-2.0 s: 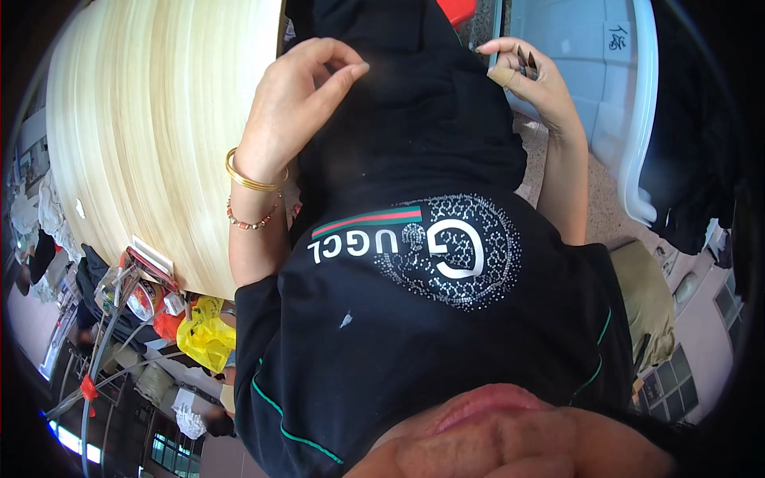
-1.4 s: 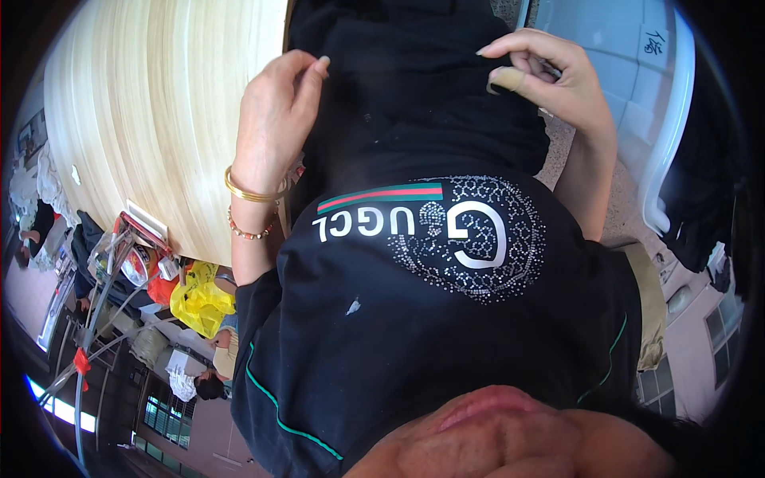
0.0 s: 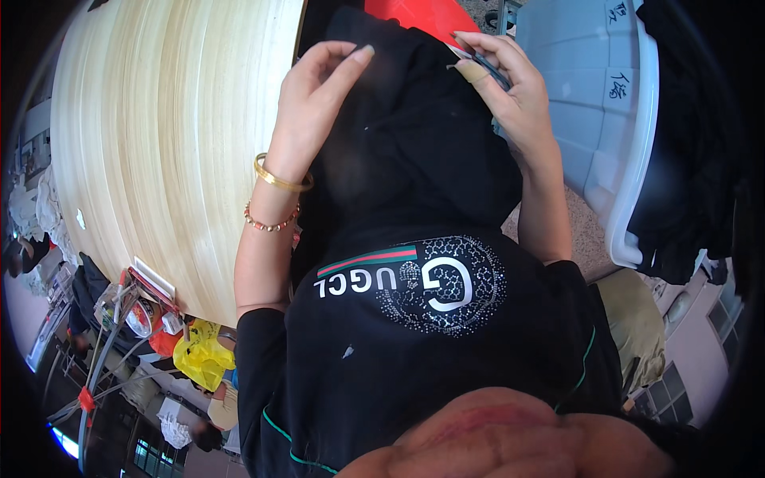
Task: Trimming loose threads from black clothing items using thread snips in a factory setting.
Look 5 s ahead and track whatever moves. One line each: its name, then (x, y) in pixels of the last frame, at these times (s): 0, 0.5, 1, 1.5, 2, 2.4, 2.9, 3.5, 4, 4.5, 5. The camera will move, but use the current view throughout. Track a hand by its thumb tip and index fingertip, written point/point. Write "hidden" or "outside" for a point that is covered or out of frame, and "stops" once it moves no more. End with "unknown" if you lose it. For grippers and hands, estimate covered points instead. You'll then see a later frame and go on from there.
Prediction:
thread snips: (480, 63) (453, 48) (445, 36) (440, 34) (438, 39) (410, 52) (404, 54) (413, 85) (406, 96) (398, 97) (394, 97)
black buttoned garment: (412, 119) (415, 108) (417, 104) (412, 109) (400, 116) (395, 123) (390, 129) (384, 142) (383, 150) stops
left hand: (361, 53)/(358, 53) (398, 31)/(399, 27) (393, 28)/(399, 20) (396, 29)/(406, 21) (364, 67)/(361, 50) (362, 72)/(369, 52) (364, 69)/(370, 58) (336, 76)/(348, 104) (336, 85)/(355, 100) (351, 93)/(364, 94) (352, 94)/(363, 96)
right hand: (464, 68)/(462, 39) (439, 58)/(439, 26) (433, 47)/(431, 17) (436, 43)/(431, 19) (427, 48)/(424, 15) (409, 71)/(396, 37) (406, 67)/(391, 44) (414, 105)/(399, 70) (411, 114)/(392, 83) (405, 114)/(384, 85) (401, 112)/(384, 86)

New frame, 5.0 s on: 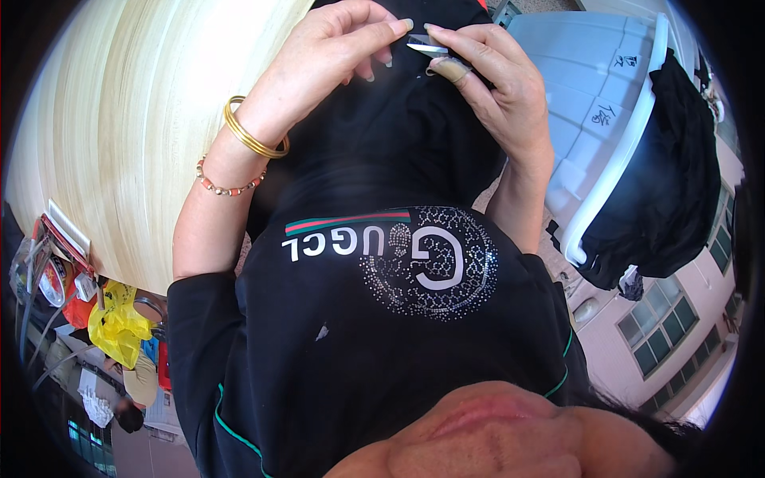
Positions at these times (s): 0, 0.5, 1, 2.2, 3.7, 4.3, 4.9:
thread snips: (439, 49) (474, 72) (391, 157) (390, 161) (558, 92) (598, 147) (681, 191)
black buttoned garment: (400, 102) (412, 116) (456, 95) (462, 86) outside hidden hidden
left hand: (398, 27)/(396, 36) (427, 30)/(398, 48) (431, 79)/(380, 98) (410, 81)/(371, 90) unknown
right hand: (437, 67)/(435, 35) (469, 93)/(472, 56) (400, 172)/(385, 141) (401, 170)/(385, 144) (551, 98)/(566, 73) (599, 133)/(603, 132) (672, 184)/(703, 209)

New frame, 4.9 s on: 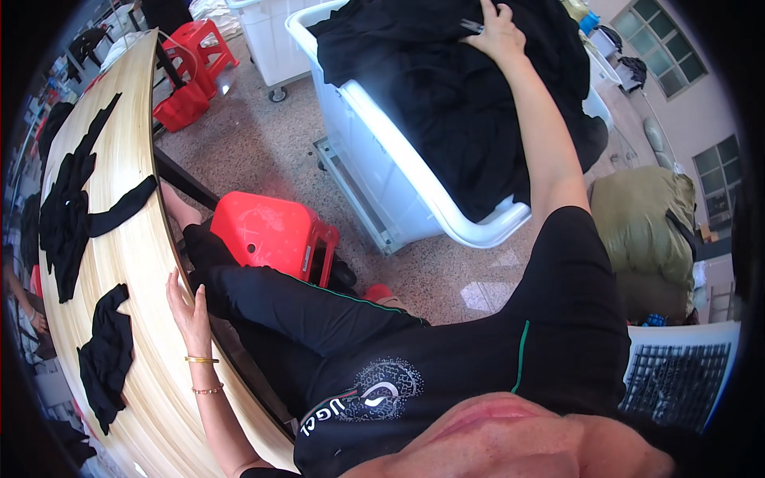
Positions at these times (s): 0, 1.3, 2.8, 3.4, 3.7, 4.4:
thread snips: (476, 26) (515, 87) (449, 183) (454, 191) (449, 196) (456, 193)
left hand: (198, 289)/(174, 268) (213, 290)/(187, 271) (251, 282)/(242, 272) (250, 282)/(239, 274) (246, 261)/(246, 265) (252, 260)/(251, 273)
right hand: (470, 39)/outside (497, 104)/(496, 84) (436, 189)/(455, 189) (439, 195)/(461, 194) (436, 197)/(457, 201) (443, 192)/(463, 198)

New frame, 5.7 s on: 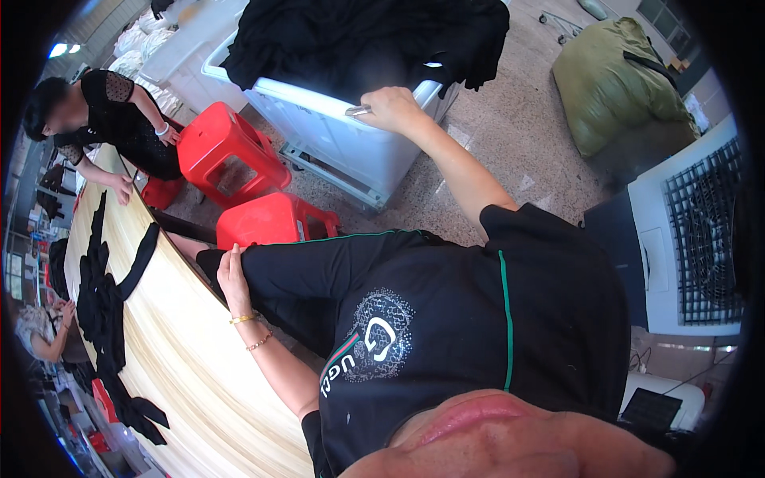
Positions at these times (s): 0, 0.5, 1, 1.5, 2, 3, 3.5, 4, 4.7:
thread snips: (360, 110) (369, 101) (376, 99) outside outside (430, 14) hidden hidden (278, 380)
bundle of black garments: (359, 42) (359, 42) (359, 42) (359, 42) (342, 39) (346, 40) (317, 79) (293, 153) (254, 323)
left hand: (232, 247)/(244, 251) (230, 234)/(234, 222) (232, 243)/(231, 234) (227, 256)/(228, 248) (226, 272)/(235, 276) (227, 218)/(224, 214) (270, 58)/(260, 68) (213, 156)/(224, 148) (241, 401)/(231, 394)
right hand: (352, 115)/(371, 109) (356, 109)/(374, 102) (364, 106)/(374, 104) outside outside (414, 20)/(409, 19) (354, 128)/(341, 114) (350, 156)/(341, 118) (288, 384)/(295, 366)

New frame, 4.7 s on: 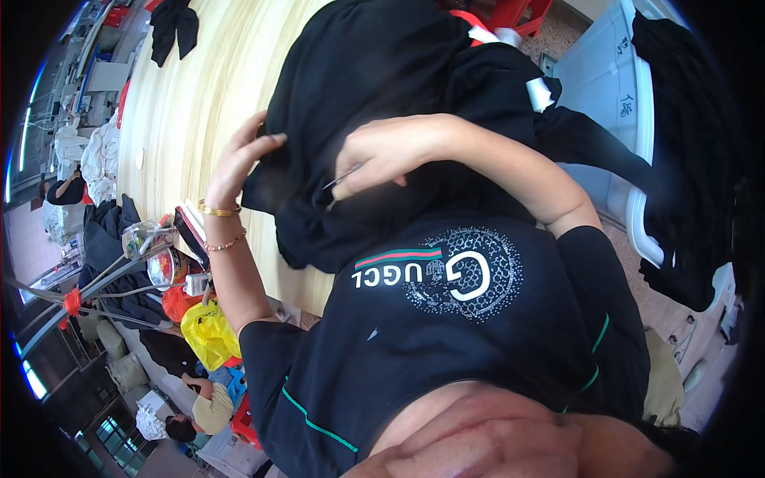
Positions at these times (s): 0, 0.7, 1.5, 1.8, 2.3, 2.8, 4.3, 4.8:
thread snips: (341, 180) (523, 144) (520, 44) outside (418, 83) (376, 105) (511, 39) (472, 61)
bundle of black garments: (382, 108) (396, 146) (351, 137) (309, 84) stops
black garment with white tag: hidden hidden hidden hidden (383, 137) (300, 119) (445, 104) (431, 110)
left hand: (276, 133)/(274, 113) (355, 196)/(362, 177) (171, 150)/(183, 129) (208, 168)/(208, 155) (352, 147)/(343, 118) (215, 65)/(241, 39) (426, 53)/(438, 46) (426, 61)/(438, 54)
right hand: (346, 201)/(366, 189) (518, 154)/(511, 139) outside (491, 20)/(465, 9) (407, 100)/(400, 102) (346, 134)/(334, 81) (500, 48)/(500, 25) (463, 73)/(458, 46)

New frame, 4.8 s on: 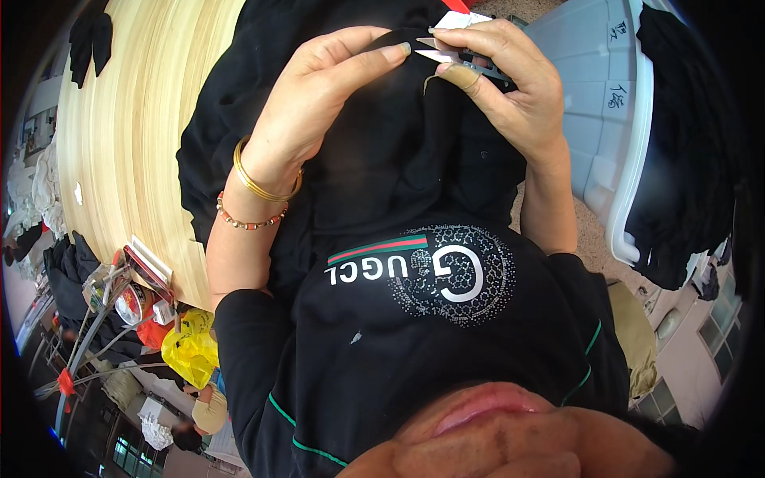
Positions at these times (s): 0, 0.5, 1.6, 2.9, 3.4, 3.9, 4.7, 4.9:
thread snips: (460, 56) (495, 49) (374, 68) (373, 55) (388, 66) (388, 85) (345, 95) (346, 95)
black garment with white tag: (400, 125) (397, 129) (348, 156) (328, 154) (343, 159) (347, 161) (337, 162) (335, 164)
left hand: (395, 57)/(412, 44) (351, 76)/(372, 54) (310, 82)/(328, 59) (240, 113)/(254, 92) (309, 110)/(305, 97) (298, 120)/(288, 102) (278, 107)/(268, 77) (278, 104)/(272, 80)
right hand: (445, 71)/(442, 34) (453, 60)/(459, 40) (367, 80)/(347, 42) (367, 64)/(354, 29) (379, 83)/(361, 40) (379, 102)/(361, 51) (355, 108)/(331, 64) (356, 106)/(334, 66)

